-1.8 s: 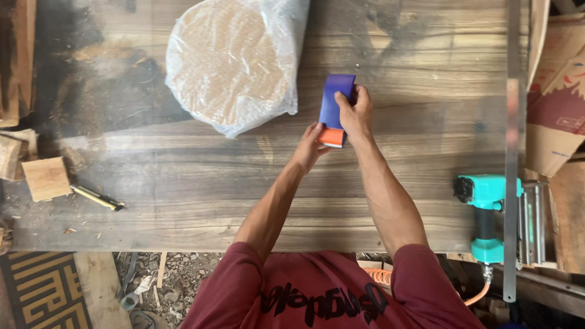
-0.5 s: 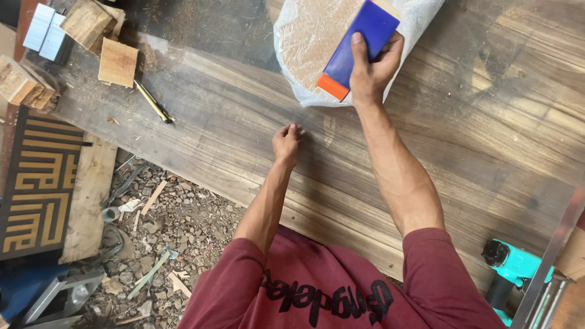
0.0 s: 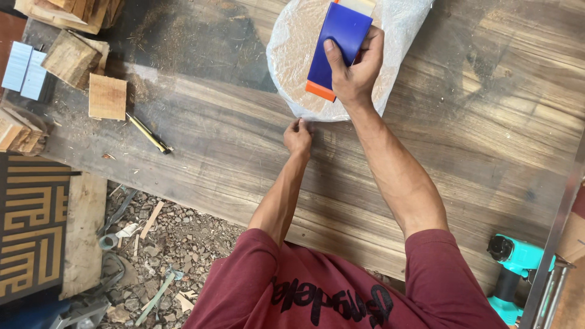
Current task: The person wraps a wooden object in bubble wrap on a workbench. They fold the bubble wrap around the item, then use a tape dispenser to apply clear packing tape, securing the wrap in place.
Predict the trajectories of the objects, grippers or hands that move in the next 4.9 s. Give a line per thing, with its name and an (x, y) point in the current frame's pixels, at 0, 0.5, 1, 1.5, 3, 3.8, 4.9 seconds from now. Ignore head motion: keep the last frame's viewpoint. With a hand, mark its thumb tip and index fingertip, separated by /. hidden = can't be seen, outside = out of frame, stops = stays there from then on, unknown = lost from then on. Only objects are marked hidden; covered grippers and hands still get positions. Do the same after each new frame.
bubble-wrapped round wooden object: (347, 48) (347, 48) (347, 48) (343, 48) (343, 46) (351, 39) (334, 34)
blue and orange tape dispenser: (340, 48) (353, 25) (353, 13) (337, 8) (403, 52) (423, 124) (419, 125)
left hand: (301, 119)/(305, 119) (302, 117)/(297, 118) (302, 99)/(299, 91) (321, 77)/(323, 82) (325, 86)/(315, 54) (339, 98)/(325, 73) (304, 99)/(278, 75)
right hand: (328, 42)/(353, 33) (350, 14)/(372, 14) (350, 6)/(372, 5) (318, 19)/(345, 10) (378, 63)/(403, 50) (402, 122)/(421, 113) (338, 87)/(366, 70)

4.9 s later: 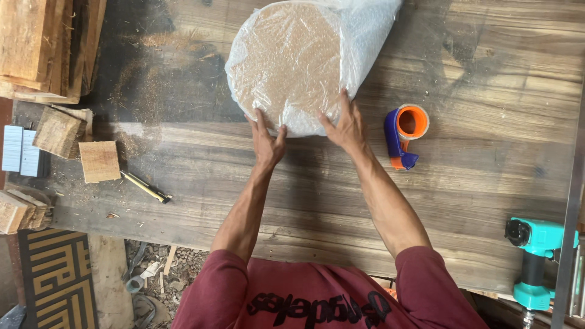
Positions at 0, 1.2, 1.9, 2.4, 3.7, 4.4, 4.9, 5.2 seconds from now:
bubble-wrapped round wooden object: (302, 60) (337, 85) (341, 90) (346, 126) (309, 153) (309, 153) (316, 139) (317, 138)
blue and orange tape dispenser: (405, 133) (405, 148) (416, 176) (413, 176) (300, 176) (300, 170) (307, 144) (307, 136)
left hand: (286, 126)/(256, 108) (367, 174)/(363, 158) (343, 147)/(336, 117) (339, 184)/(335, 157) (292, 206)/(294, 202) (297, 188)/(268, 175) (315, 192)/(289, 159) (302, 172)/(292, 162)
right hand: (317, 111)/(342, 87) (383, 151)/(396, 141) (404, 160)/(412, 162) (407, 154)/(411, 155) (301, 158)/(313, 148) (298, 158)/(314, 148) (302, 131)/(316, 124) (302, 120)/(314, 113)

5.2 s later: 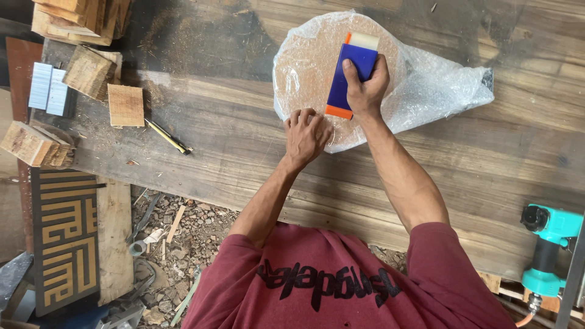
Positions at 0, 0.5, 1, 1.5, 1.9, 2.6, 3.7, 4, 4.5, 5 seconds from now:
bubble-wrapped round wooden object: (362, 80) (364, 80) (366, 81) (365, 82) (370, 82) (375, 82) (364, 71) (350, 63) stops
blue and orange tape dispenser: (353, 77) (342, 76) (369, 50) (390, 83) (413, 113) (421, 155) stops
left hand: (332, 128)/(322, 118) (328, 120)/(326, 123) (330, 122)/(329, 121) (337, 121)/(316, 104) (333, 118)/(327, 100) (380, 127)/(352, 102) (393, 113)/(407, 75) (402, 128)/(421, 81) (403, 111)/(427, 81) (418, 121)/(437, 100)
right hand: (347, 62)/(358, 59) (328, 73)/(346, 75) (345, 50)/(367, 49) (370, 77)/(395, 73) (385, 115)/(403, 105) (455, 108)/(472, 111) (458, 107)/(465, 104) (448, 95)/(461, 85) (465, 101)/(453, 95) (424, 117)/(447, 84)

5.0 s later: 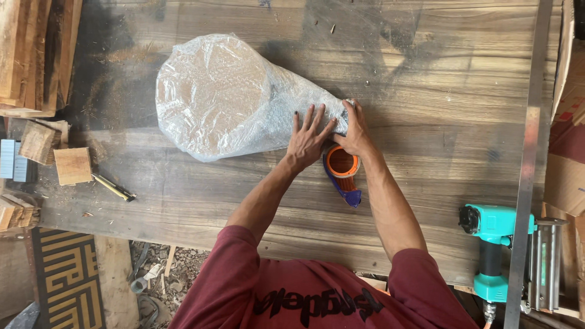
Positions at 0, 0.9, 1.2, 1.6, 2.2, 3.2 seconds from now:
bubble-wrapped round wooden object: (238, 101) (235, 103) (232, 105) (197, 97) (102, 53) (19, 8)
left hand: (324, 141)/(336, 119) (239, 152)/(209, 141) (238, 151)/(201, 154) (190, 135)/(167, 147) (99, 85)/(92, 88) (74, 113)/(43, 92)
right hand: (328, 137)/(343, 102) (308, 144)/(307, 94) (298, 147)/(293, 91) (260, 136)/(260, 88) (157, 113)/(178, 79) (35, 63)/(61, 48)

